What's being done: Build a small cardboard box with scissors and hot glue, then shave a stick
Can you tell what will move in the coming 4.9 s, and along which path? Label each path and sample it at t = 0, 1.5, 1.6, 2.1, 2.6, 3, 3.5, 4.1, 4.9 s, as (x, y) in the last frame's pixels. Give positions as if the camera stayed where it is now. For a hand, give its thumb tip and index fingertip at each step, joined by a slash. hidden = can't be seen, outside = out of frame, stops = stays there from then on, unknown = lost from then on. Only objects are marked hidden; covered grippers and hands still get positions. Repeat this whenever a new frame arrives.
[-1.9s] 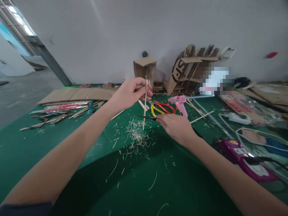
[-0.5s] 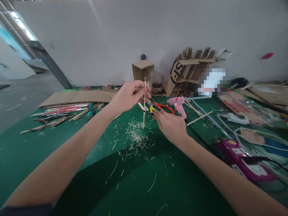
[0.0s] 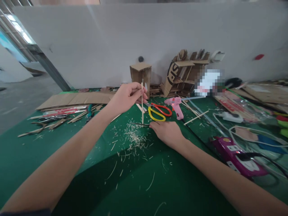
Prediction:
slim black craft knife: (147, 125) (151, 117) (151, 117) (150, 118) (150, 119) (148, 122) (144, 125) (151, 119) (147, 127)
right hand: (152, 126)/(154, 128) (153, 118)/(156, 118) (152, 118)/(156, 119) (151, 121)/(155, 121) (150, 122)/(155, 124) (149, 124)/(154, 126) (148, 126)/(155, 127) (152, 120)/(158, 122) (150, 127)/(156, 130)

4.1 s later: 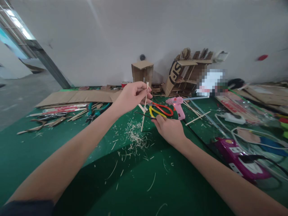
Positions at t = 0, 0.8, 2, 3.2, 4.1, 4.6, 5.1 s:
thin wooden stick: (145, 107) (143, 104) (141, 102) (142, 103) (142, 104) stops
slim black craft knife: (152, 118) (147, 127) (145, 123) (148, 127) (147, 127) (148, 121) (152, 113)
left hand: (148, 91)/(150, 94) (146, 91)/(149, 90) (143, 88)/(148, 88) (145, 90)/(148, 91) (145, 89)/(147, 90) (147, 89)/(147, 91) (148, 90)/(147, 93)
right hand: (153, 120)/(159, 122) (151, 127)/(157, 130) (148, 125)/(154, 127) (151, 124)/(158, 127) (150, 124)/(157, 126) (151, 123)/(157, 125) (154, 117)/(159, 118)

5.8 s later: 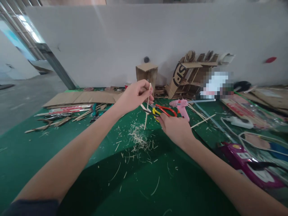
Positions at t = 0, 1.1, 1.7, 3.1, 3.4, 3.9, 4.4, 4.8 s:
slim black craft knife: (156, 116) (155, 118) (155, 115) (154, 117) (152, 121) (154, 121) (155, 114) (155, 119)

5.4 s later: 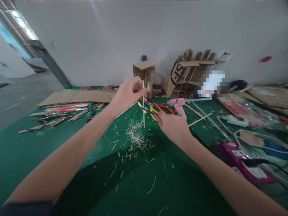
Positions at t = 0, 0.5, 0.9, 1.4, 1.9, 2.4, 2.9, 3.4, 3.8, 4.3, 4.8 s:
slim black craft knife: (153, 113) (151, 123) (153, 122) (155, 122) (158, 115) (152, 120) (154, 119) (152, 126) (153, 119) (151, 124) (151, 126)
right hand: (154, 118)/(160, 121) (152, 125)/(158, 127) (154, 124)/(157, 127) (155, 124)/(157, 127) (159, 117)/(161, 121) (154, 122)/(158, 125) (154, 120)/(159, 124) (155, 126)/(162, 129) (154, 123)/(160, 126) (152, 126)/(158, 128) (153, 126)/(159, 129)

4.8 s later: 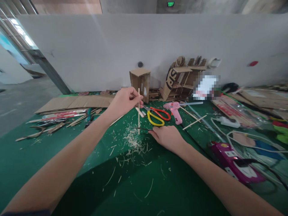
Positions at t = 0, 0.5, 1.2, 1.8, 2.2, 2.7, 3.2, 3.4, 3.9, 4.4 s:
slim black craft knife: (149, 130) (150, 123) (148, 125) (151, 123) (149, 127) (147, 126) (149, 121) (149, 124) (148, 130) (153, 118)
right hand: (150, 130)/(157, 133) (151, 126)/(157, 128) (148, 127)/(155, 129) (150, 127)/(156, 129) (149, 130)/(156, 132) (149, 128)/(156, 130) (150, 124)/(156, 126) (150, 126)/(156, 128) (150, 131)/(156, 135) (154, 121)/(159, 125)

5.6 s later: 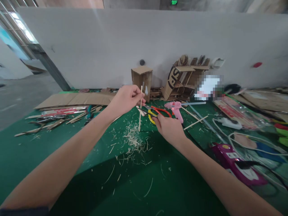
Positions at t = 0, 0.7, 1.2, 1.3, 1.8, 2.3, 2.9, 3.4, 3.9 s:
slim black craft knife: (153, 116) (152, 116) (151, 121) (152, 119) (150, 121) (151, 123) (151, 122) (153, 116) (151, 122)
right hand: (154, 120)/(159, 123) (154, 120)/(159, 123) (152, 123)/(158, 126) (153, 121)/(158, 124) (152, 123)/(157, 127) (151, 125)/(157, 127) (153, 124)/(158, 127) (154, 119)/(160, 123) (152, 124)/(158, 126)

